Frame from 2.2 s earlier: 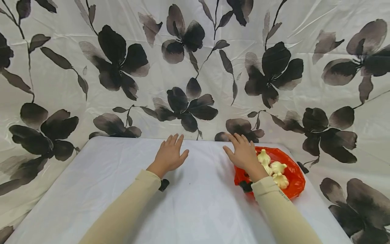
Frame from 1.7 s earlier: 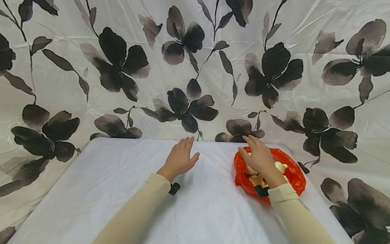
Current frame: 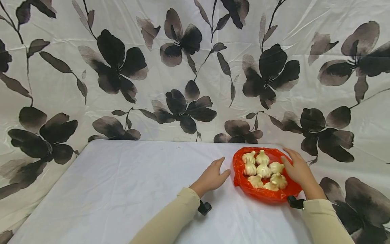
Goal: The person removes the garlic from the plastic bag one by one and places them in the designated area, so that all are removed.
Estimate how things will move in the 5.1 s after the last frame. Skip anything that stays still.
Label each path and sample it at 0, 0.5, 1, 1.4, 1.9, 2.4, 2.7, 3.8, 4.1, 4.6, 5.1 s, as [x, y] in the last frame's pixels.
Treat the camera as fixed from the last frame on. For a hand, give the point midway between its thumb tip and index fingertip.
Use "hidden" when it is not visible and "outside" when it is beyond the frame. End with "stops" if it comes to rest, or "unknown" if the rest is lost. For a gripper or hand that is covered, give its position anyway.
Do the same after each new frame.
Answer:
red plastic bag of garlic: [268, 176] [268, 176] [267, 176] [266, 176] [263, 177] [253, 175] [245, 174] [219, 171] [213, 171] [203, 173] [196, 176]
white garlic bulb: [278, 181] [278, 181] [279, 181] [279, 181] [276, 181] [266, 179] [257, 178] [231, 175] [225, 175] [216, 177] [209, 181]
white garlic bulb: [271, 187] [271, 187] [271, 187] [271, 188] [268, 188] [257, 185] [248, 184] [221, 181] [214, 182] [204, 184] [197, 188]
left hand: [221, 162] [229, 165] [232, 165] [235, 166] [233, 167] [222, 166] [214, 165] [186, 164] [179, 164] [169, 165] [161, 168]
right hand: [275, 151] [281, 156] [285, 161] [284, 163] [280, 164] [271, 164] [262, 163] [236, 161] [230, 161] [220, 164] [213, 167]

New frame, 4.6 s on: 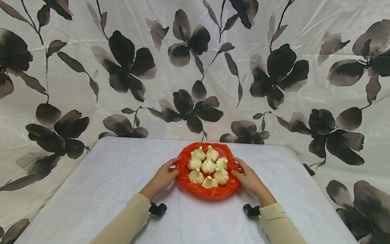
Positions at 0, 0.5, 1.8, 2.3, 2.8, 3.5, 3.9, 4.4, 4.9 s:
red plastic bag of garlic: [208, 171] [202, 174] stops
white garlic bulb: [221, 176] [215, 179] [214, 182] [214, 183] [214, 183] [213, 184] [213, 184] [213, 180] [217, 173]
white garlic bulb: [210, 183] [202, 186] stops
left hand: [175, 163] [167, 166] [168, 166] [172, 162] stops
right hand: [225, 163] [219, 166] [221, 168] [214, 167] [207, 169] [202, 175] [203, 176] [205, 170] [209, 165]

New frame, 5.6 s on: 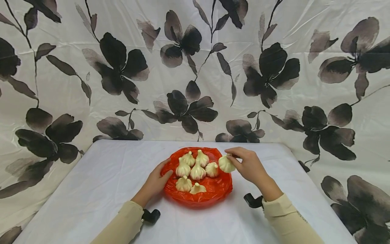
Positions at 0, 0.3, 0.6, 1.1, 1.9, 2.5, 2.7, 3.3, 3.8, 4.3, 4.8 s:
white garlic bulb: [227, 164] [235, 163] [244, 161] [257, 159] [272, 159] [282, 162] [285, 163] [291, 165] [293, 168] stops
right hand: [220, 155] [229, 153] [239, 151] [252, 149] [269, 148] [278, 151] [281, 152] [287, 154] [289, 157] stops

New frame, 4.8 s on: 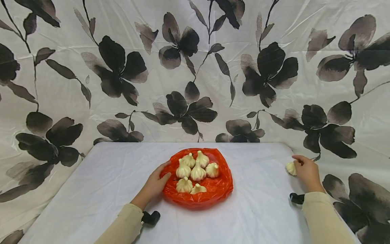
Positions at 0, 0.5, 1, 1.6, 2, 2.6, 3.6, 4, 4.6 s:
right hand: [288, 158] [285, 158] [282, 155] [269, 149] [261, 148] [248, 151] [227, 160] [220, 164] [210, 169]

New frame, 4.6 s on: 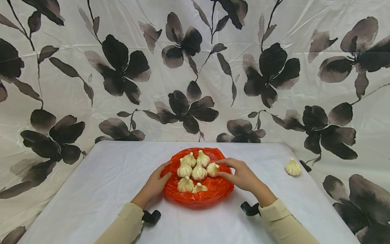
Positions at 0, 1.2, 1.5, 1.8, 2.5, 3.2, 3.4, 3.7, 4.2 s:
white garlic bulb: [200, 188] [200, 188] [200, 188] [200, 188] [197, 189] [200, 188] [200, 186] [201, 181] [209, 174]
right hand: [212, 168] [198, 177] [196, 181] [194, 184] [192, 185] [193, 182] [195, 179] [197, 172] [204, 163]

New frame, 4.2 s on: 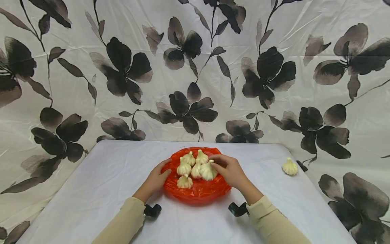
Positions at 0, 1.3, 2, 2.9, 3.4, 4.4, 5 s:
white garlic bulb: [208, 171] [248, 159] [267, 161] [285, 167] [288, 172] [296, 177] [299, 180]
right hand: [203, 161] [244, 148] [263, 150] [281, 156] [285, 162] [292, 168] [296, 170]

